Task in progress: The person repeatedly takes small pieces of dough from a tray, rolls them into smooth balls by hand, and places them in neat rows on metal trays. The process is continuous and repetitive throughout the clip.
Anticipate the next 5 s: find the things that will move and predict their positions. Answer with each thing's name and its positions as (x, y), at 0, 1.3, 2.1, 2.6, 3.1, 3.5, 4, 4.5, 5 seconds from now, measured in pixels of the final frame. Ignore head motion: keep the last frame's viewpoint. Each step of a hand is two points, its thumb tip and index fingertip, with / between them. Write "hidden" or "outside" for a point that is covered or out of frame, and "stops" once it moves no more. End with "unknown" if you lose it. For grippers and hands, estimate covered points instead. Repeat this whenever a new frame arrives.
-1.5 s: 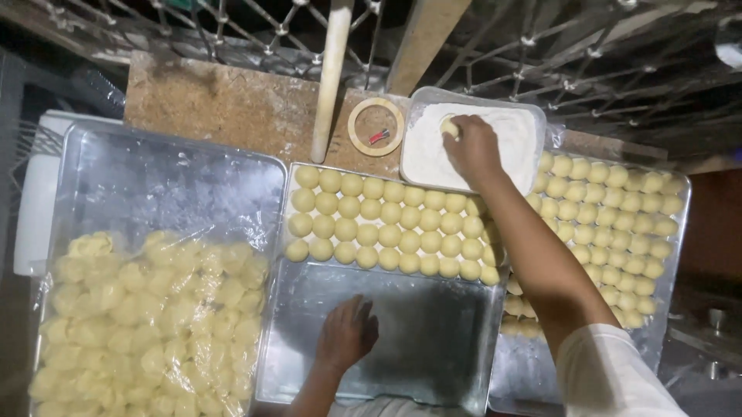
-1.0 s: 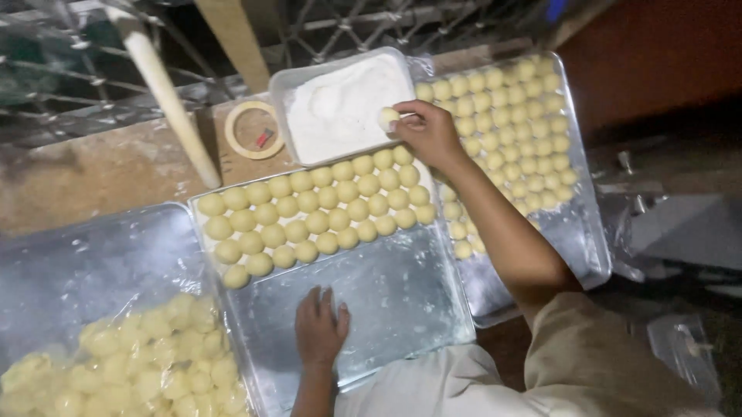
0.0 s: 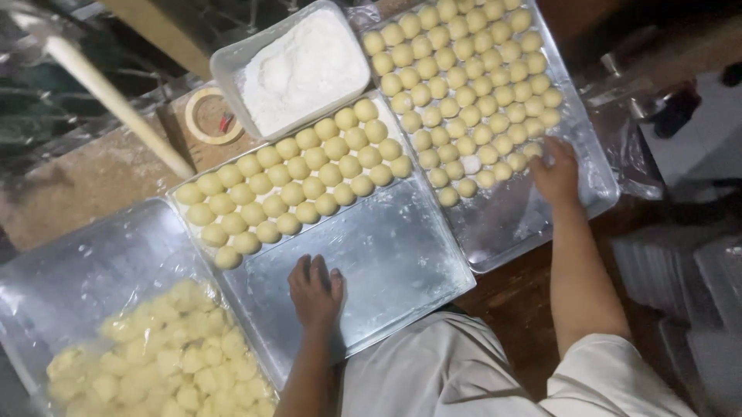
small yellow dough piece: hidden (62, 352) (55, 348) (0, 331) (329, 250) (386, 263) (398, 266) hidden hidden
small yellow dough piece: hidden hidden (1, 381) outside (267, 300) (323, 288) hidden hidden hidden
left hand: (333, 272)/(318, 257) (37, 377)/(37, 359) (7, 383)/(5, 368) outside (273, 304)/(267, 288) (353, 305)/(333, 274) (353, 295)/(334, 275) (349, 297)/(340, 275) (347, 286)/(340, 269)
right hand: (535, 160)/(545, 140) (81, 329)/(68, 327) (54, 360)/(61, 345) outside/(1, 312) (322, 254)/(340, 213) (381, 272)/(395, 234) (383, 281)/(378, 257) (383, 278)/(368, 259) (381, 265)/(363, 254)

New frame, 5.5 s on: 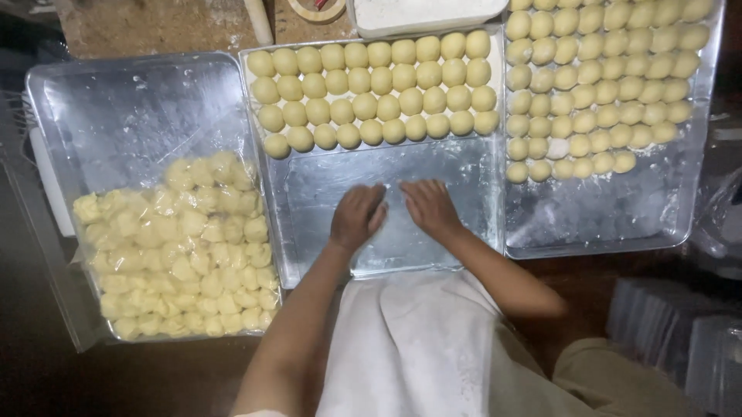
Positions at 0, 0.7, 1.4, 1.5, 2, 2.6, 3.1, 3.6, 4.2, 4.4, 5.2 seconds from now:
small yellow dough piece: hidden (439, 194) (444, 183) (444, 206) hidden hidden (441, 198) (441, 198) (441, 198) (415, 188) hidden
left hand: (383, 205)/(383, 188) (356, 217)/(357, 202) (343, 185)/(343, 170) (348, 219)/(349, 209) (384, 217)/(385, 205) (366, 224)/(367, 215) (381, 185)/(378, 183) (362, 214)/(359, 211) (375, 211)/(369, 210) (336, 195)/(332, 180) (333, 195)/(319, 180)
right hand: (407, 197)/(400, 186) (435, 197)/(436, 185) (436, 179)/(437, 161) (437, 206)/(436, 194) (396, 214)/(399, 211) (426, 208)/(428, 206) (427, 207)/(452, 178) (435, 203)/(458, 180) (428, 201)/(447, 179) (404, 181)/(409, 181) (413, 197)/(416, 198)

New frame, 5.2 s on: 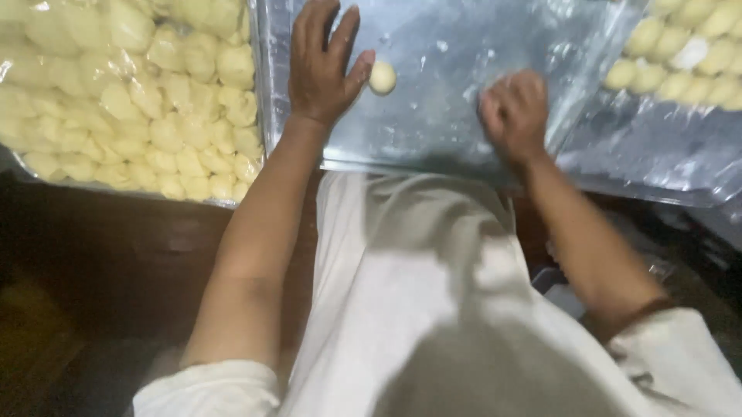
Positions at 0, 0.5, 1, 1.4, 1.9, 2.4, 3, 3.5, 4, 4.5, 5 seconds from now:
small yellow dough piece: hidden hidden (505, 88) (489, 92) (504, 100) (499, 158) (494, 175) (485, 185) (494, 194) stops
left hand: (370, 53)/(356, 19) (373, 57)/(356, 23) (376, 55)/(359, 18) (375, 55)/(357, 18) (390, 84)/(373, 42) (509, 169)/(508, 160) (499, 192)/(506, 163) (485, 202)/(487, 159) (492, 193)/(497, 151) (488, 179)/(499, 144) (494, 167)/(495, 166)
right hand: (480, 90)/(485, 93) (444, 106)/(448, 102) (482, 76)/(487, 77) (473, 100)/(504, 65) (522, 97)/(512, 75) (507, 137)/(486, 123) (486, 189)/(517, 162) (512, 189)/(514, 166) (515, 205)/(522, 190) (517, 199)/(526, 180) (517, 200)/(517, 188)

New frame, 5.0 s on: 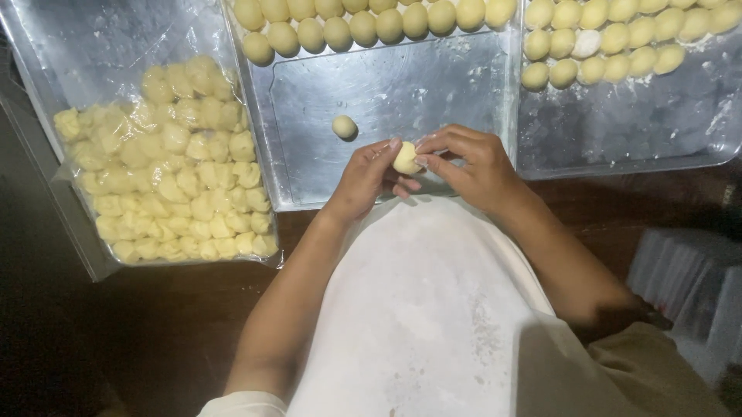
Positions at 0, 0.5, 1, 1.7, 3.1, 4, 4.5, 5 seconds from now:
small yellow dough piece: (407, 158) (406, 146) (423, 109) outside (711, 58) (695, 60) stops
small yellow dough piece: (343, 126) (343, 126) (343, 126) (343, 126) (343, 126) (348, 131) (371, 138) (414, 156)
left hand: (399, 138)/(414, 145) (399, 142)/(408, 128) (443, 113)/(426, 90) outside (729, 55)/outside (359, 132)/(351, 100) (373, 124)/(386, 129) (410, 143)/(434, 147)
right hand: (421, 155)/(416, 145) (428, 146)/(422, 133) (443, 98)/(451, 83) outside (652, 161)/(691, 164) (547, 71)/(574, 44) (442, 155)/(435, 128) (445, 159)/(435, 149)

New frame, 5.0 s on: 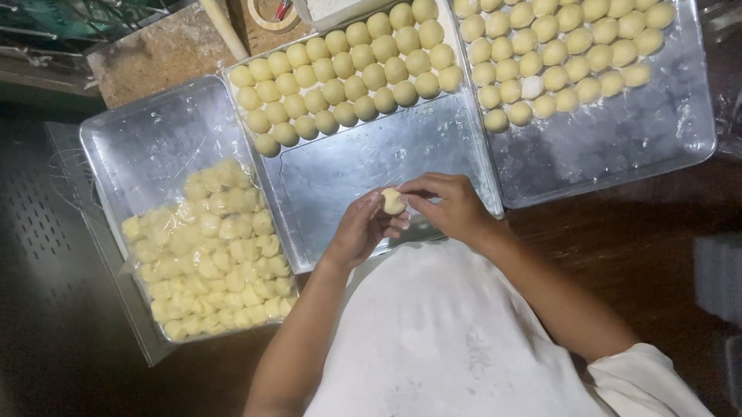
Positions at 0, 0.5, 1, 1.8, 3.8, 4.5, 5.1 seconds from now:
small yellow dough piece: (393, 202) (387, 191) (401, 145) outside (729, 40) (659, 40) (668, 60)
left hand: (380, 191)/(404, 192) (374, 174)/(390, 170) (409, 132)/(405, 110) outside (453, 91)/(447, 68) (336, 214)/(325, 196) (368, 191)/(362, 173)
right hand: (406, 199)/(395, 192) (405, 184)/(396, 178) (410, 136)/(418, 122) (468, 98)/(475, 83) (496, 213)/(484, 217) (659, 40)/(670, 24) (668, 61)/(680, 43)

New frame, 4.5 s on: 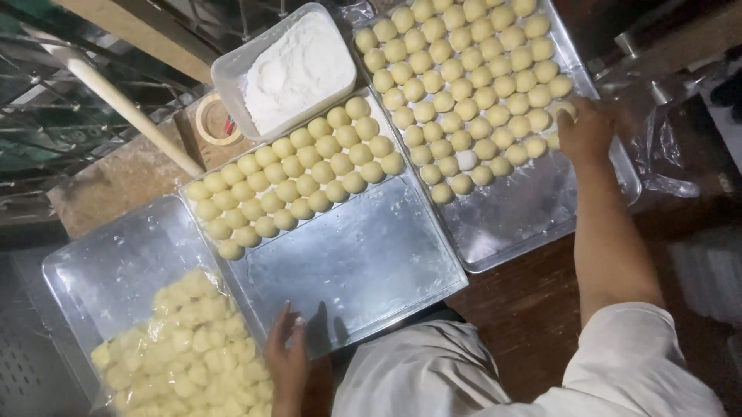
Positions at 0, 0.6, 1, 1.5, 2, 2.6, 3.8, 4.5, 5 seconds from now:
small yellow dough piece: (565, 111) (578, 125) stops
small yellow dough piece: hidden hidden hidden hidden hidden hidden (61, 322) (249, 320) hidden
small yellow dough piece: hidden hidden hidden hidden hidden (123, 321) (83, 303) (319, 272) hidden
left hand: (301, 322)/(290, 304) (328, 298)/(321, 277) (317, 299)/(310, 279) (255, 320)/(253, 304) (102, 344)/(89, 333) (117, 343)/(123, 342) (73, 328)/(60, 313) (250, 334)/(244, 305) (321, 288)/(301, 260)
right hand: (565, 112)/(570, 97) (577, 128)/(583, 112) (589, 130)/(597, 114) (467, 192)/(467, 181) (286, 263)/(281, 256) (114, 305)/(114, 298) (86, 310)/(88, 298) (316, 282)/(320, 252) (342, 279)/(342, 249)

